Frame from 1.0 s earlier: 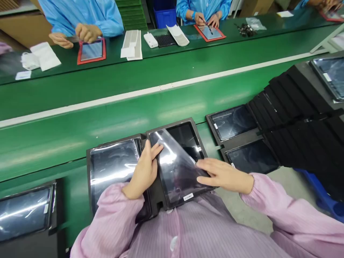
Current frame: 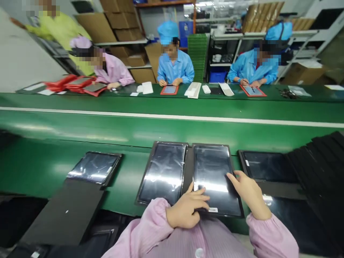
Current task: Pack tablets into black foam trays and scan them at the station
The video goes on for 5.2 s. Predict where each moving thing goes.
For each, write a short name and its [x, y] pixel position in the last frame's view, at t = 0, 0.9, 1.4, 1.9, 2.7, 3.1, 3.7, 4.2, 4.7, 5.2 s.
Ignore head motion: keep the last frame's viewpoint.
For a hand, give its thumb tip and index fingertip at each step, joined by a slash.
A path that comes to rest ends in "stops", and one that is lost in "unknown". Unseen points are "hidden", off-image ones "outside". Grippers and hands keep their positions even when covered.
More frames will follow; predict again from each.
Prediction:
grey tablet in clear film: [215, 179] [171, 171] [172, 179] [218, 173] [202, 198] [200, 182] [202, 192] [200, 184] stops
grey tablet in clear film: [164, 172] [170, 180] [173, 185] [220, 180] [202, 206] [201, 189] [209, 192] [206, 184] stops
left hand: [195, 216]/[211, 215] [153, 175]/[153, 165] [154, 169]/[151, 158] [194, 203]/[185, 176] [179, 224]/[181, 195] [174, 201]/[175, 180] [198, 148]/[197, 139] [197, 144]/[198, 139] [196, 144]/[197, 139] [197, 150]/[196, 138]
right hand: [228, 174]/[231, 175] [179, 165]/[183, 163] [180, 167]/[184, 162] [221, 180]/[224, 165] [225, 217]/[219, 191] [211, 195]/[207, 180] [201, 175]/[200, 169] [199, 144]/[197, 140] [199, 145]/[198, 141] [198, 151]/[196, 141]

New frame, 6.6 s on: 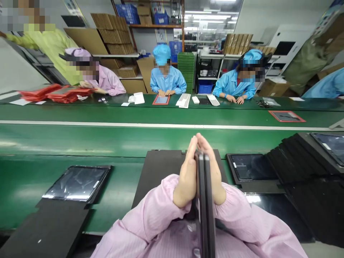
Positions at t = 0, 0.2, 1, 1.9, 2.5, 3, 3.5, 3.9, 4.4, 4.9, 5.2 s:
grey tablet in clear film: [202, 201] [199, 180] [200, 183] [195, 167] [210, 204] [183, 194] [160, 185] [143, 178] [164, 178] [204, 172] [193, 169]
grey tablet in clear film: [209, 201] [206, 180] [205, 183] [195, 159] [200, 176] [205, 174] [198, 185] [233, 173] [205, 174] hidden hidden
left hand: [192, 156]/[195, 139] [191, 144]/[195, 135] [195, 155]/[195, 144] [175, 162]/[177, 166] [191, 195]/[190, 184] [196, 200]/[198, 191] [178, 194]/[178, 190] [143, 199]/[139, 194] [153, 210]/[154, 197] [190, 197]/[191, 187] [185, 189]/[186, 182]
right hand: [206, 154]/[200, 137] [202, 143]/[191, 134] [205, 161]/[202, 146] [217, 172]/[221, 167] [220, 157]/[228, 169] [187, 239]/[201, 237] [216, 177]/[212, 172] [231, 164]/[228, 146] [191, 168]/[191, 171] [158, 227]/[164, 232] [215, 178]/[217, 185]

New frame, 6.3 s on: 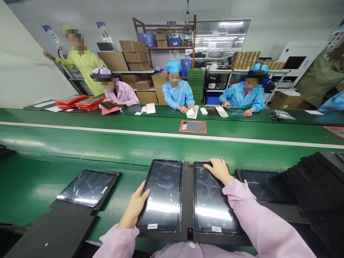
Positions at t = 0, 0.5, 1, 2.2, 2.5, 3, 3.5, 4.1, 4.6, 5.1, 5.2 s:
grey tablet in clear film: [162, 195] [166, 195] [189, 177] hidden hidden hidden hidden hidden hidden hidden hidden
grey tablet in clear film: [214, 199] [217, 206] [232, 224] hidden hidden hidden hidden hidden hidden hidden hidden
black foam tray: [188, 199] [190, 201] [206, 197] hidden hidden hidden hidden hidden hidden hidden hidden
grey tablet in clear film: hidden hidden [174, 164] [174, 164] [168, 189] [167, 191] [167, 183] [170, 192] [167, 191] [168, 188] [168, 188]
right hand: [205, 164]/[207, 163] [220, 177]/[224, 168] [260, 225]/[249, 219] [279, 219]/[296, 223] [197, 171]/[194, 168] [184, 168]/[182, 170] [185, 206]/[176, 206] [182, 175]/[181, 179] [175, 237]/[172, 226] [226, 180]/[224, 176] [228, 183]/[226, 179]

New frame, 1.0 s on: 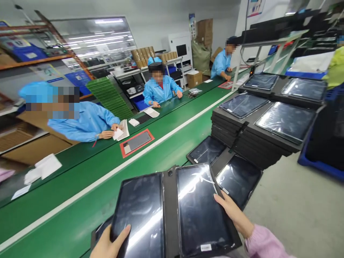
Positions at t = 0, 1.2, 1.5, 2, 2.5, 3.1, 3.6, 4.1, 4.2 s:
grey tablet in clear film: [105, 229] [105, 229] outside outside outside [130, 257] outside [125, 255] [125, 255]
grey tablet in clear film: hidden [172, 208] [172, 208] [172, 208] [172, 208] [172, 208] [172, 208] [181, 204] [178, 206]
right hand: [213, 192]/[209, 191] [221, 172]/[230, 163] [150, 197]/[147, 195] [135, 207]/[136, 211] [150, 257]/outside [135, 220]/[136, 225] outside [181, 177]/[179, 174] [183, 179]/[181, 174]

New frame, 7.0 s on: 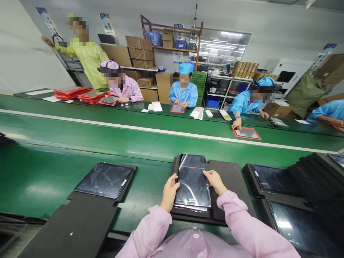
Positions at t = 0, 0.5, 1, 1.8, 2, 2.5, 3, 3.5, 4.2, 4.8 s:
grey tablet in clear film: [191, 197] [191, 176] [203, 185] [203, 180] [202, 183] [197, 188] [198, 185] [197, 182] [198, 181] [198, 186]
grey tablet in clear film: [192, 181] [191, 179] [203, 174] [202, 171] [199, 177] [193, 184] [194, 179] [194, 173] [196, 171] [196, 175]
left hand: [178, 185]/[178, 179] [182, 172]/[180, 171] [187, 189]/[187, 176] [183, 177]/[183, 174] [185, 162]/[187, 167] [194, 155]/[194, 149] [195, 154]/[195, 151] [195, 154]/[194, 151] [197, 157]/[195, 150] [193, 172]/[191, 160]
right hand: [203, 172]/[208, 176] [206, 181]/[204, 177] [218, 190]/[215, 181] [205, 190]/[204, 184] [206, 188]/[203, 176] [197, 160]/[196, 157] [196, 156]/[196, 152] [196, 155]/[196, 152] [196, 159]/[195, 152] [197, 172]/[198, 159]

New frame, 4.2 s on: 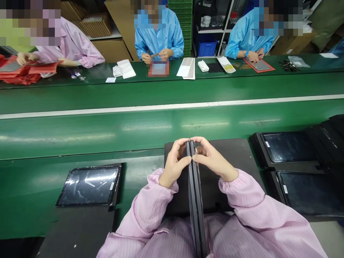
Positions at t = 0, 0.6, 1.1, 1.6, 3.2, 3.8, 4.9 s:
grey tablet in clear film: [198, 195] [199, 198] [215, 225] [213, 204] [217, 201] [219, 194] [218, 202]
grey tablet in clear film: [192, 195] [193, 198] [207, 225] [205, 204] [208, 199] [208, 193] hidden
left hand: [192, 155]/[189, 141] [189, 177]/[185, 153] [193, 165]/[196, 144] [188, 154]/[199, 144] [200, 171]/[201, 149] [200, 166]/[200, 160] [210, 248]/[206, 222]
right hand: [192, 157]/[189, 142] [195, 175]/[195, 153] [216, 169]/[200, 143] [211, 162]/[194, 141] [212, 171]/[206, 148] [211, 183]/[208, 190] outside

